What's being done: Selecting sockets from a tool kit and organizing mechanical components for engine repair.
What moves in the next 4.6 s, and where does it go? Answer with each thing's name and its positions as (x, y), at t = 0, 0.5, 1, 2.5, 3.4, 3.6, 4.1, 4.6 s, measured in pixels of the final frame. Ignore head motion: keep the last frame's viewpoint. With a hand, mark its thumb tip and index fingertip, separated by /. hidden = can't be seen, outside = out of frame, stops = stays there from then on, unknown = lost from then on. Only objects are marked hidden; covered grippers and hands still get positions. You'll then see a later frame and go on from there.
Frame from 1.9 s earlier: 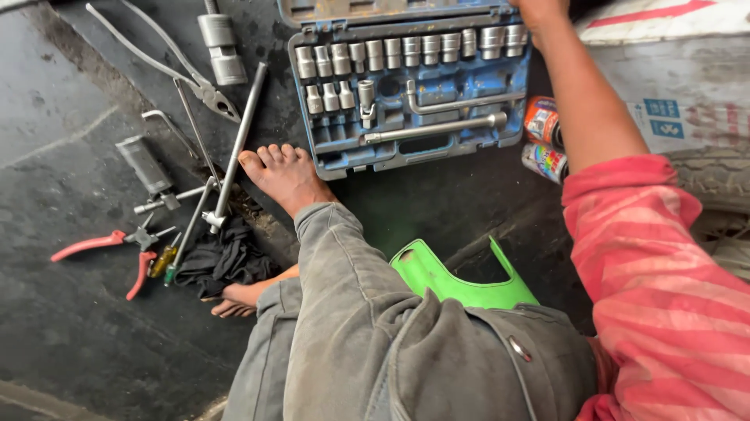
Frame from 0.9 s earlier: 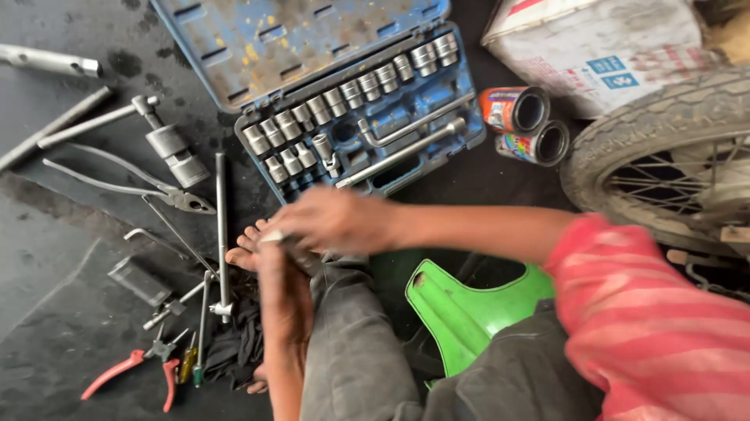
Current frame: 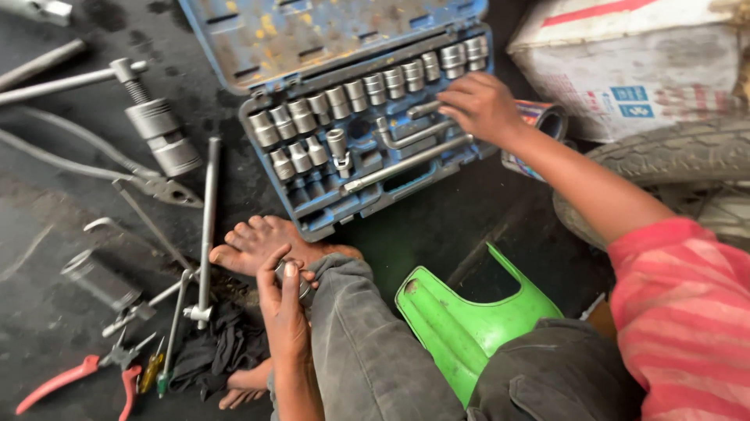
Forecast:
long steel extension bar: (410, 161) (410, 161) (410, 161) (411, 173) (431, 110) (436, 106) (438, 105) (426, 122)
short steel extension bar: (431, 108) (431, 112) (417, 114) (378, 242) (384, 252) (384, 257) hidden hidden
deep steel socket: (298, 281) (296, 277) (296, 272) (326, 248) (336, 252) (335, 251) (331, 220) (357, 176)
left hand: (290, 265)/(287, 246) (297, 261)/(287, 244) (296, 257)/(287, 241) (362, 247)/(358, 238) (371, 256)/(364, 245) (370, 252)/(364, 247) (361, 208)/(350, 200) (377, 177)/(344, 116)
right hand: (442, 111)/(441, 95) (449, 115)/(457, 90) (438, 115)/(445, 92) (428, 181)/(425, 159) (463, 109)/(460, 96) (469, 102)/(465, 91) (440, 116)/(436, 97) (431, 131)/(426, 115)

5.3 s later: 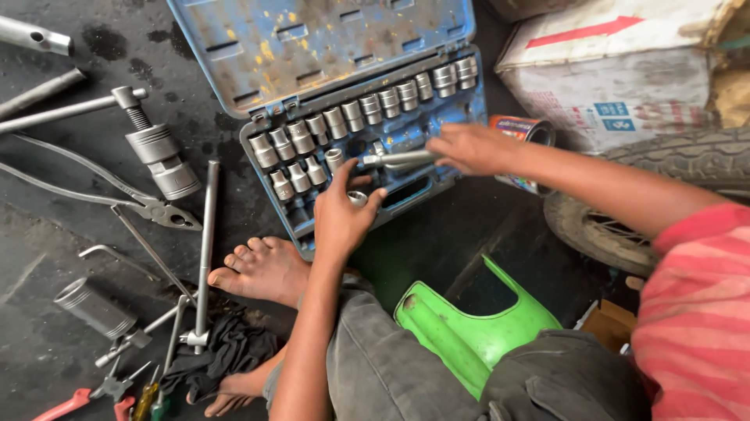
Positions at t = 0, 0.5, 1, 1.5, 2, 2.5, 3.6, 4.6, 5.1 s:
long steel extension bar: (424, 156) (391, 211) (413, 130) (415, 133) (410, 134) (403, 136) stops
short steel extension bar: hidden hidden hidden hidden hidden hidden (290, 289) (312, 265) (311, 268)
L-shaped steel socket handle: (410, 165) (368, 219) (378, 233) (381, 231) (378, 230) (352, 241) (150, 260) stops
deep steel socket: (356, 199) (336, 232) (345, 240) (342, 239) (341, 240) (325, 252) (238, 285) (402, 193) (368, 216)
left hand: (380, 193)/(353, 160) (373, 231)/(364, 213) (370, 235)/(361, 238) (365, 233)/(358, 236) (362, 234)/(356, 235) (355, 244)/(354, 241) (196, 285)/(225, 266) (308, 261)/(298, 258) (302, 263)/(281, 245)
right hand: (439, 168)/(434, 151) (408, 221)/(398, 205) (422, 136)/(413, 125) (463, 117)/(475, 96) (457, 111)/(463, 104) (374, 246)/(360, 226) (247, 298)/(219, 275) (409, 202)/(408, 180) (373, 226)/(369, 204)

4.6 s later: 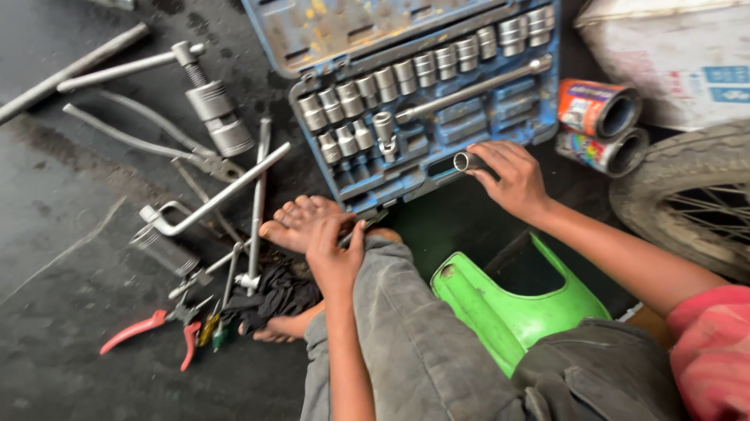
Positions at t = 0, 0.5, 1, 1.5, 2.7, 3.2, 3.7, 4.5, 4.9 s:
short steel extension bar: (363, 225) (362, 228) (365, 228) (370, 230) (367, 231) (369, 229) (368, 228) (478, 160) (496, 127)
deep steel socket: (466, 161) (427, 182) (450, 181) (488, 148) (529, 147) stops
left hand: (360, 220)/(351, 216) (355, 221)/(337, 201) (357, 219)/(337, 204) (357, 219)/(338, 204) (355, 219)/(333, 205) (355, 219)/(332, 205) (355, 241)/(346, 224) (444, 241)/(426, 182) (432, 233)/(415, 180)
right hand: (473, 172)/(475, 148) (431, 193)/(429, 170) (451, 183)/(442, 164) (493, 160)/(480, 137) (532, 155)/(525, 137) (523, 159)/(529, 135) (526, 159)/(540, 135) (518, 148)/(508, 144) (525, 126)/(526, 105)

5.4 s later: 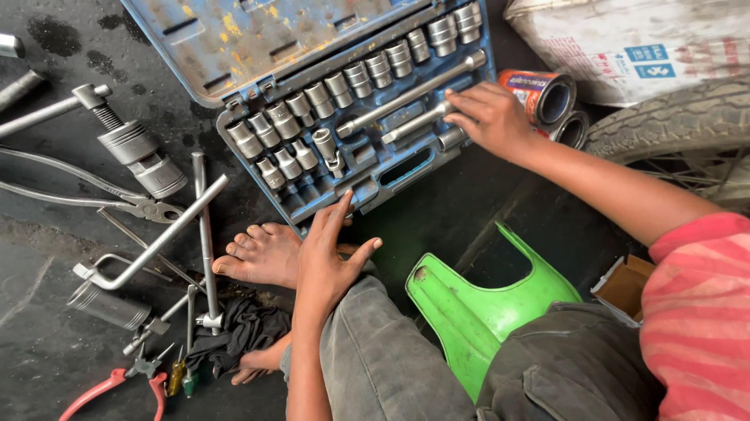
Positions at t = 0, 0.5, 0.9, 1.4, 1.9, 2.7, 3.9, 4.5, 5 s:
short steel extension bar: (418, 123) (411, 128) (393, 137) (395, 135) (403, 130) (367, 181) (393, 134) (390, 133) (426, 106)
left hand: (379, 242)/(349, 187) (371, 234)/(347, 191) (362, 225)/(336, 185) (357, 208)/(347, 175) (343, 178)/(352, 142) (376, 197)/(372, 168) (381, 210)/(358, 159) (360, 183)/(364, 146) (300, 189)/(283, 169)
right hand: (448, 120)/(449, 93) (437, 126)/(435, 102) (425, 133)/(424, 115) (431, 121)/(433, 112) (422, 132)/(430, 112) (385, 184)/(372, 156) (408, 137)/(392, 126) (388, 139)/(378, 130) (358, 159)/(349, 131)

